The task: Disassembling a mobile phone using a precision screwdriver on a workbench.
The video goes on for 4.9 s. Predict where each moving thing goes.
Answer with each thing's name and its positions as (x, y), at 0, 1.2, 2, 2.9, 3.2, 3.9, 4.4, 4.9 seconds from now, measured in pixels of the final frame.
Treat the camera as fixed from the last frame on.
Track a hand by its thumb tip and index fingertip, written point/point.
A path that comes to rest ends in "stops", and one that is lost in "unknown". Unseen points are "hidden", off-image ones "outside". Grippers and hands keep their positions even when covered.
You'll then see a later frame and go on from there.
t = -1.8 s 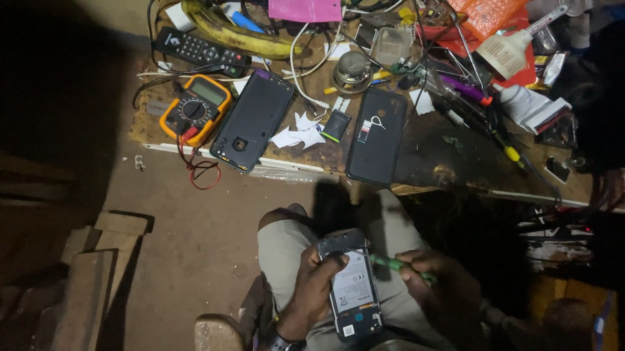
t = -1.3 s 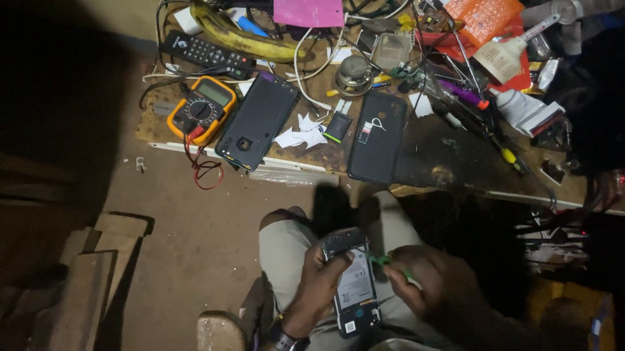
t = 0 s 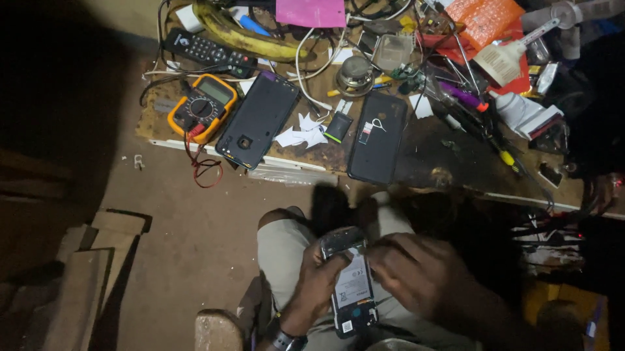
green precision screwdriver: hidden hidden hidden (414, 204) (416, 221) (405, 207) (424, 150) (420, 152)
left hand: (351, 253)/(354, 232) (349, 253)/(356, 232) (348, 257)/(355, 234) (337, 245)/(337, 235) (344, 253)/(346, 240) (347, 257)/(345, 247) (351, 255)/(353, 246) (352, 254)/(361, 243)
right hand: (380, 270)/(368, 255) (366, 259)/(372, 259) (363, 260)/(375, 257) (416, 203)/(411, 194) (401, 183)/(383, 166) (401, 172)/(386, 154) (433, 158)/(447, 152) (426, 160)/(438, 152)

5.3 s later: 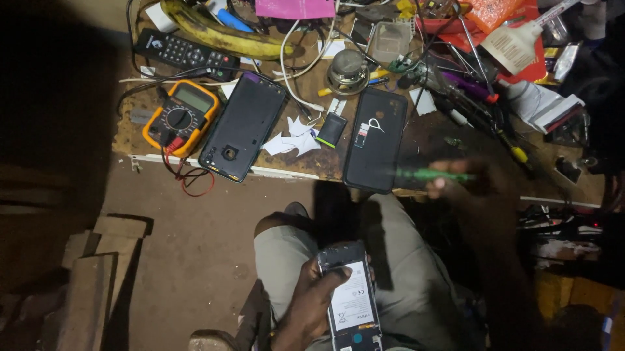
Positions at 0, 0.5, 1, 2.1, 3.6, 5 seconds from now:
green precision screwdriver: (428, 175) (393, 260) (390, 260) (376, 280) hidden (377, 265)
right hand: (436, 183)/(452, 174) (403, 268)/(417, 252) (400, 269)/(413, 252) (397, 301)/(390, 297) (363, 296)/(357, 277) (371, 276)/(370, 264)

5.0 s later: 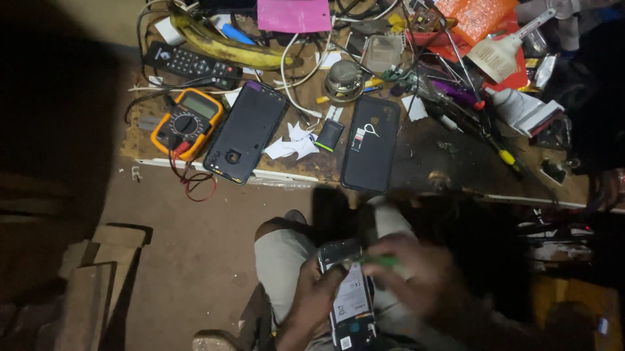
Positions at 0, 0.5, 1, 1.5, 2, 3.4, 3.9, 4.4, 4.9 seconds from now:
green precision screwdriver: (376, 260) (409, 174) (410, 173) (399, 245) (386, 256) (384, 259) (380, 273) (367, 275) (366, 272)
left hand: (349, 262)/(351, 252) (338, 273)/(375, 263) (338, 272)/(376, 263) (348, 268)/(356, 254) (351, 268)/(358, 247) (351, 269)/(357, 248) (352, 266)/(357, 242) stops
right hand: (371, 270)/(369, 259) (409, 181)/(416, 173) (411, 179)/(421, 175) (409, 256)/(421, 240) (392, 261)/(400, 245) (393, 267)/(400, 249) (392, 285)/(390, 264) (373, 287)/(373, 270) (366, 281)/(371, 269)

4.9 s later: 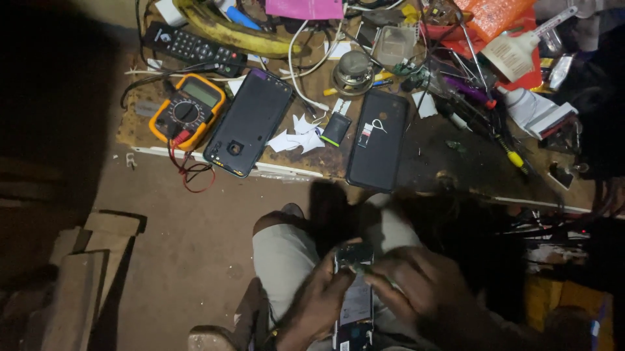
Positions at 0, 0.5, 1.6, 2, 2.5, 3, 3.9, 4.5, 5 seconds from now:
green precision screwdriver: (371, 272) (374, 274) (369, 267) (367, 268) (367, 265) (391, 224) (422, 172) (422, 178) (415, 252)
left hand: (352, 265)/(362, 239) (351, 262)/(356, 239) (351, 267)/(361, 239) (351, 264)/(358, 238) (357, 266)/(366, 243) (366, 270)/(372, 247) (348, 265)/(361, 246) (348, 268)/(364, 249) (350, 276)/(363, 241)
right hand: (370, 281)/(376, 269) (368, 284)/(368, 270) (363, 276)/(365, 258) (366, 280)/(353, 259) (360, 275)/(360, 265) (365, 280)/(351, 265) (423, 179)/(434, 168) (427, 186)/(436, 175) (425, 260)/(440, 243)

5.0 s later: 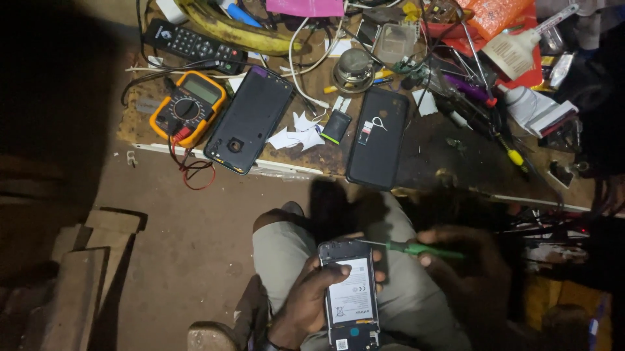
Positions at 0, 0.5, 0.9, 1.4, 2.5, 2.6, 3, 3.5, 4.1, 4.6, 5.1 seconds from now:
green precision screwdriver: (412, 248) (395, 255) (389, 255) (389, 255) (389, 259) (389, 259) (389, 259) (387, 267) (386, 267) (381, 255) (377, 253)
left hand: (347, 271)/(361, 237) (349, 268)/(365, 241) (348, 268)/(363, 240) (349, 270)/(364, 240) (349, 269)/(362, 243) (348, 269)/(359, 243) (350, 269)/(362, 241) (352, 270)/(361, 240) (353, 261)/(358, 232) (348, 261)/(356, 232) (346, 259)/(348, 234)
right hand: (422, 256)/(437, 239) (407, 271)/(421, 247) (403, 272)/(419, 247) (403, 269)/(418, 248) (401, 276)/(416, 253) (400, 277)/(415, 253) (401, 275)/(415, 254) (398, 285)/(399, 261) (380, 272)/(385, 260) (373, 265)/(373, 246) (369, 261)/(373, 243)

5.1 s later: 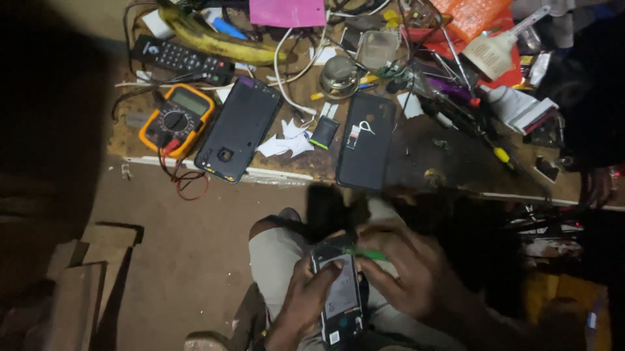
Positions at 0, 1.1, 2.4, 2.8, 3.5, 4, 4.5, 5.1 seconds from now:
opened smartphone with exposed white battery: (338, 292) (341, 293) (346, 299) (343, 295) (333, 270) (382, 310) (341, 277) (336, 272)
left hand: (339, 260)/(341, 235) (342, 261)/(347, 232) (343, 273)/(369, 257) (340, 274)/(363, 253) (296, 243)/(324, 221) (356, 305)/(396, 327) (297, 255)/(369, 250) (297, 247)/(364, 252)
right hand: (359, 261)/(363, 243) (358, 272)/(356, 256) (391, 292)/(387, 289) (368, 321)/(354, 305) (373, 299)/(373, 278) (401, 269)/(391, 264) (434, 131)/(438, 105) (407, 137)/(407, 139)

